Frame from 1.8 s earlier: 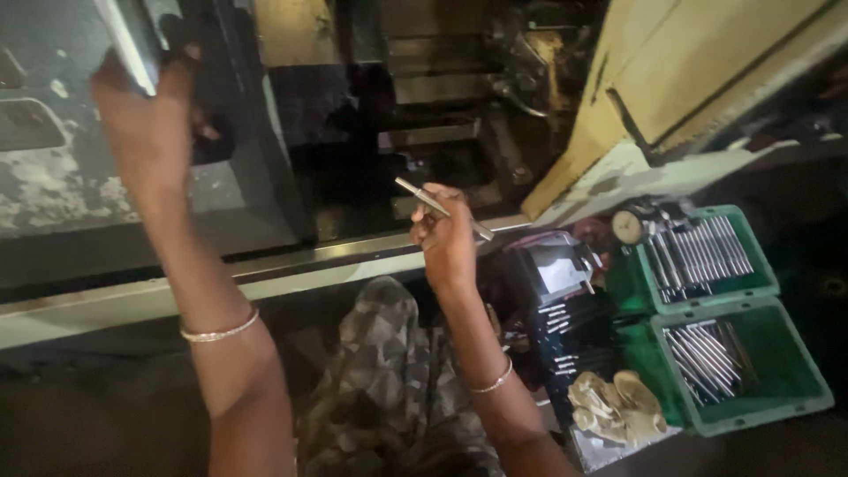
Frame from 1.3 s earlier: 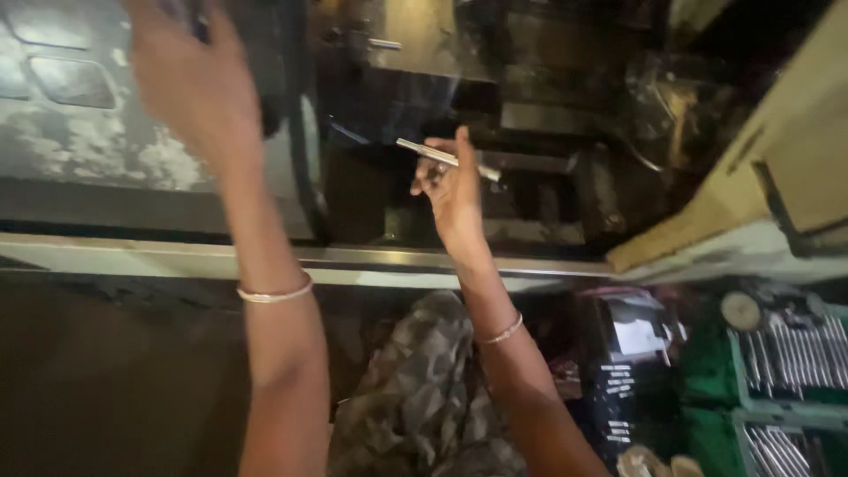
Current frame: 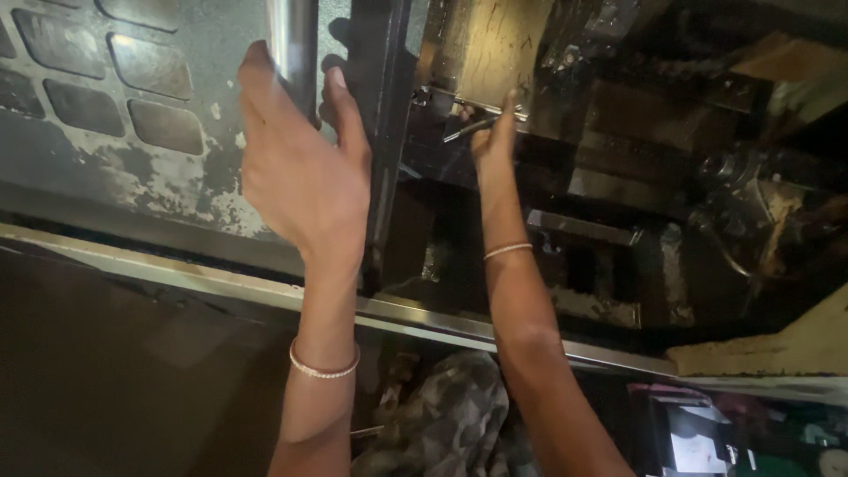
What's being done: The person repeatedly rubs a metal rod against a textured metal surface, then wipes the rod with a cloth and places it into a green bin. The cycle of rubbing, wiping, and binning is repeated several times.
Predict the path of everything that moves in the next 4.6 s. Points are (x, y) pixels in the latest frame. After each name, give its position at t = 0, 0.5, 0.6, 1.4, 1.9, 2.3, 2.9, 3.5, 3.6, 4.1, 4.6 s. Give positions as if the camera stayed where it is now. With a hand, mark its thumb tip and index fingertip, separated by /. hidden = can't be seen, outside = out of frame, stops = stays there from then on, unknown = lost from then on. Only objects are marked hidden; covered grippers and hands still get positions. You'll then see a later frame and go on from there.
grey sliding machine door with windows: (172, 166) (160, 160) (159, 159) (141, 161) (141, 159) (159, 162) (158, 169) (223, 175) (252, 177) (435, 213) (561, 235)
shiny steel rod: (472, 129) (471, 98) (467, 95) (459, 91) (457, 91) (463, 101) (488, 122) hidden hidden hidden hidden
shiny steel rod: (490, 109) (495, 112) (497, 109) (492, 113) (492, 110) (498, 105) (450, 245) (527, 332) (544, 343) outside outside
left hand: (331, 69)/(258, 54) (325, 69)/(247, 46) (323, 70)/(245, 46) (303, 63)/(224, 34) (303, 61)/(230, 36) (327, 62)/(250, 47) (329, 127)/(308, 124) (398, 138)/(368, 139) (447, 146)/(426, 139) (742, 207)/(703, 178) outside
right hand: (515, 90)/(492, 92) (482, 90)/(499, 100) (483, 98)/(487, 102) (474, 95)/(477, 98) (473, 93)/(482, 95) (483, 83)/(478, 92) (446, 196)/(441, 206) (516, 254)/(515, 247) (532, 261)/(531, 254) (714, 340)/(732, 341) outside

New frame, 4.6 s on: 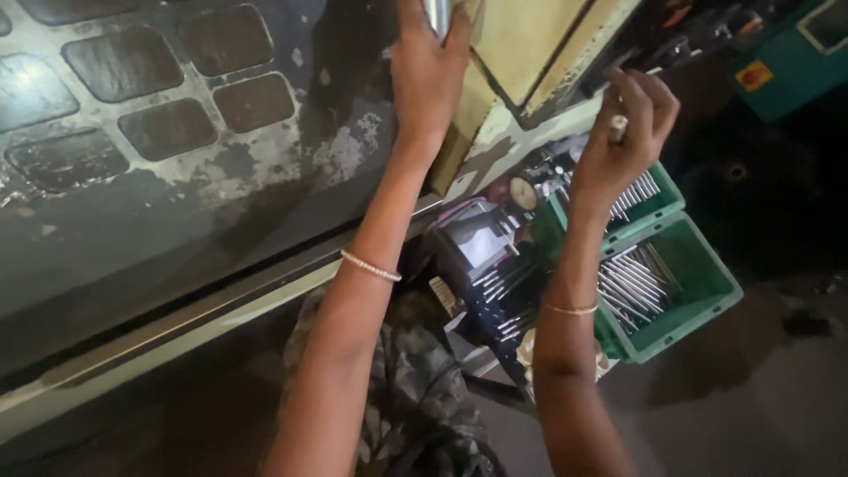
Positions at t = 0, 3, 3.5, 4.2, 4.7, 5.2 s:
shiny steel rod: (617, 130) (514, 214) stops
right hand: (609, 91)/(615, 78) (488, 229)/(494, 216) stops

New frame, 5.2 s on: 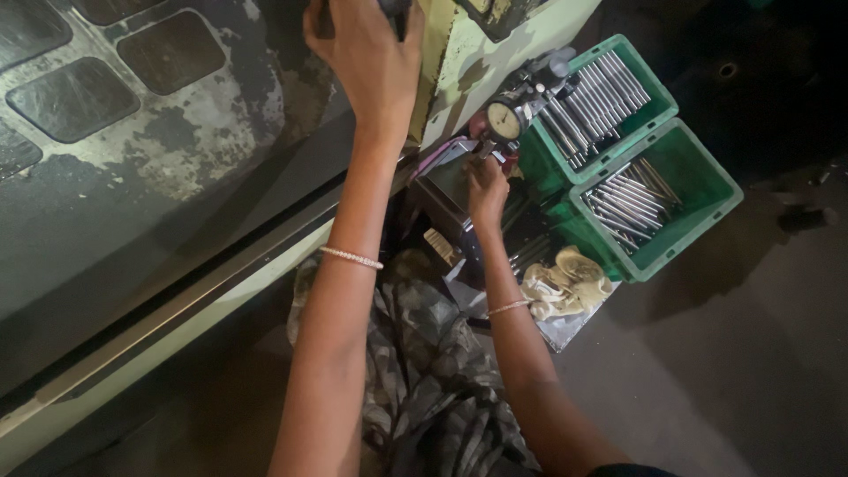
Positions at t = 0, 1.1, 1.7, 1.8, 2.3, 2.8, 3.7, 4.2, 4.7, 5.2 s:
shiny steel rod: (496, 156) (490, 169) (452, 193) (466, 177) (436, 173) (418, 206) (410, 196) (390, 152) (370, 189) (375, 198)
flat metal gauge plate: hidden hidden (415, 203) (400, 210) (407, 206) (400, 218) (348, 181) (368, 181) (364, 222) (366, 218)
left hand: (415, 4)/outside (416, 157)/(408, 140) (387, 188)/(399, 190) (374, 184)/(389, 195) (395, 187)/(409, 194) (399, 199)/(412, 201) (308, 176)/(331, 168) (340, 171)/(367, 192) (348, 189)/(367, 193) (357, 187)/(376, 195)
right hand: (470, 173)/(476, 158) (488, 178)/(494, 162) (454, 198)/(452, 178) (456, 176)/(463, 191) (447, 188)/(441, 197) (428, 213)/(421, 224) (395, 207)/(387, 182) (399, 150)/(392, 170) (388, 206)/(383, 196) (397, 215)/(396, 203)

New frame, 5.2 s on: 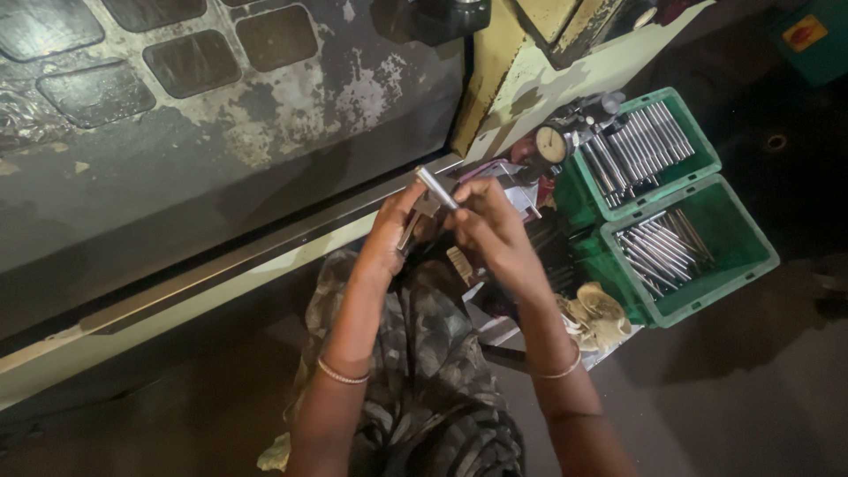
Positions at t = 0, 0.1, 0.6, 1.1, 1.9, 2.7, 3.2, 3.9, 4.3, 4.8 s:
shiny steel rod: (441, 192) (444, 193) (443, 210) (445, 198) (449, 199) (504, 188) (415, 209) (534, 174) (555, 170) (547, 204)
left hand: (419, 181)/(434, 192) (421, 180)/(435, 194) (423, 188)/(438, 199) (421, 185)/(435, 199) (429, 185)/(442, 199) (428, 185)/(443, 210) (384, 175)/(418, 177) (449, 194)/(460, 189) (463, 204)/(468, 199) (539, 190)/(550, 194)
right hand: (459, 211)/(459, 200) (461, 213)/(460, 203) (450, 228)/(435, 244) (463, 224)/(454, 213) (458, 224)/(467, 207) (474, 196)/(476, 205) (416, 221)/(431, 206) (538, 190)/(550, 177) (547, 176)/(561, 165) (548, 220)/(553, 208)

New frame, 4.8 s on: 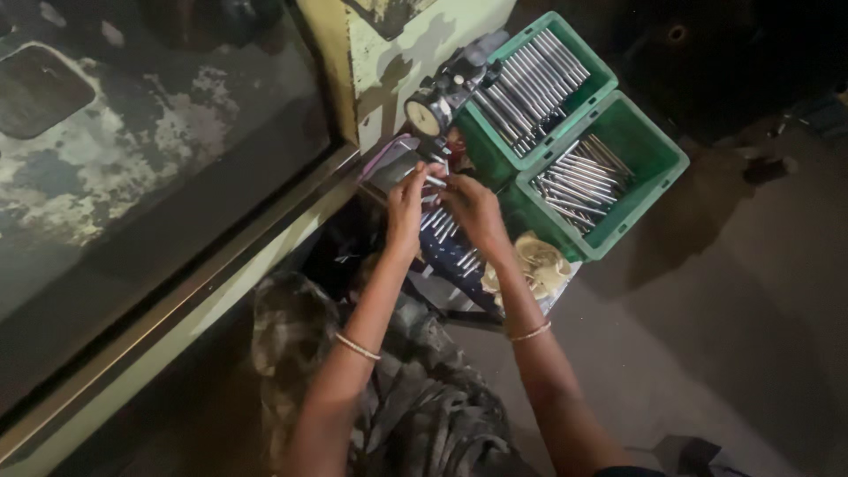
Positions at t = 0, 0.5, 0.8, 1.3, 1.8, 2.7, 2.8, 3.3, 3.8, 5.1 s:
shiny steel rod: (439, 183) (506, 108) hidden hidden hidden hidden hidden hidden hidden hidden
shiny steel rod: hidden hidden hidden hidden (475, 217) (441, 233) (399, 232) (139, 112) (117, 87) (116, 90)
left hand: (422, 172)/(438, 171) (457, 204)/(454, 194) (461, 250)/(452, 239) (470, 262)/(464, 246) (452, 238)/(448, 227) (368, 214)/(392, 195) (318, 211)/(332, 183) outside outside outside
right hand: (446, 198)/(447, 184) (503, 107)/(502, 101) (509, 130)/(509, 124) (487, 243)/(492, 243) (471, 207)/(469, 219) (452, 219)/(418, 225) (399, 227)/(366, 220) (105, 104)/(63, 78) (90, 75)/(43, 43) (92, 80)/(43, 44)

